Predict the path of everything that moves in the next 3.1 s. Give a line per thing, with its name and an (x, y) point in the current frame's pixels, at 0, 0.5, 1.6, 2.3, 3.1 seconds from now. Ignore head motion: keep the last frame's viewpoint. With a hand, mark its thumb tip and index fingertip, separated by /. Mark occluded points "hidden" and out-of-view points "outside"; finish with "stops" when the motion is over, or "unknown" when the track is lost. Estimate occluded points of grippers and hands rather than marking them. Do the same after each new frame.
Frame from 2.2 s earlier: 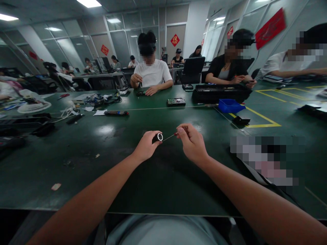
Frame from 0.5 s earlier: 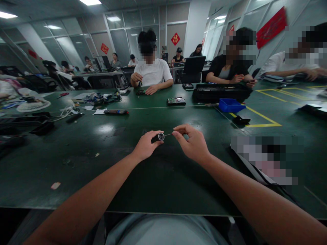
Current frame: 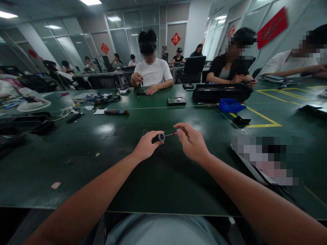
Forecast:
small round metal insert: (161, 137) (161, 136) (162, 139) (163, 138) (170, 145)

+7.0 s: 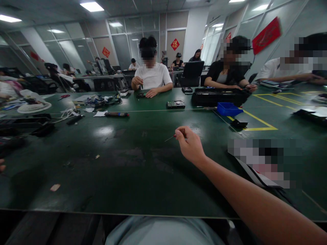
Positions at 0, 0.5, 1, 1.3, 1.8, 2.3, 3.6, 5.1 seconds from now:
black cylindrical device with silver rim: hidden hidden (36, 144) (88, 128) (156, 137) (157, 141) stops
right hand: (177, 131)/(176, 134) (177, 131)/(176, 134) (177, 131)/(176, 133) (177, 131)/(176, 133) (177, 131)/(176, 130) (177, 132)/(175, 131) (177, 131)/(175, 131) (171, 135)/(177, 140)

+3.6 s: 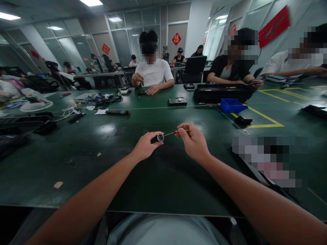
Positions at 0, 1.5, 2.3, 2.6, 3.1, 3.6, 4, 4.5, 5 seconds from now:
right hand: (179, 129)/(177, 129) (173, 133)/(179, 138) (177, 131)/(172, 133) (178, 129)/(176, 130) (184, 123)/(181, 129) (177, 128)/(178, 135) (175, 133)/(174, 133) (177, 131)/(173, 130) (179, 127)/(176, 129)

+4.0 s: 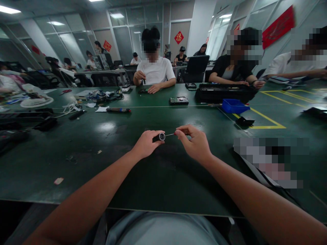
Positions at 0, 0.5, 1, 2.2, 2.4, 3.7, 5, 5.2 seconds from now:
black cylindrical device with silver rim: (159, 137) (160, 137) (159, 136) (160, 137) (159, 137) (159, 136) (157, 133) (154, 131)
small round metal insert: (162, 136) (162, 137) (161, 136) (162, 137) (161, 136) (162, 135) (171, 144) (171, 144)
left hand: (163, 142)/(165, 133) (163, 142)/(165, 133) (163, 141)/(165, 131) (164, 141)/(165, 133) (163, 141)/(164, 132) (163, 140)/(165, 131) (161, 137)/(161, 130) (160, 133)/(159, 127)
right hand: (177, 132)/(176, 132) (179, 130)/(175, 129) (181, 126)/(178, 128) (175, 129)/(184, 140) (174, 132)/(180, 138) (183, 124)/(179, 128) stops

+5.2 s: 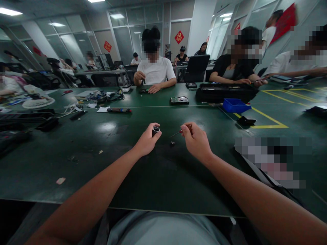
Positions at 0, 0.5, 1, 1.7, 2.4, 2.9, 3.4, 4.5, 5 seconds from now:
black cylindrical device with silver rim: (155, 131) (167, 142) (166, 138) (71, 128) hidden hidden hidden hidden hidden
black cylindrical device with silver rim: hidden hidden hidden hidden hidden hidden (35, 139) (168, 141) (162, 137)
left hand: (161, 133)/(160, 127) (171, 144)/(172, 141) (172, 140)/(172, 141) (73, 123)/(78, 123) unknown

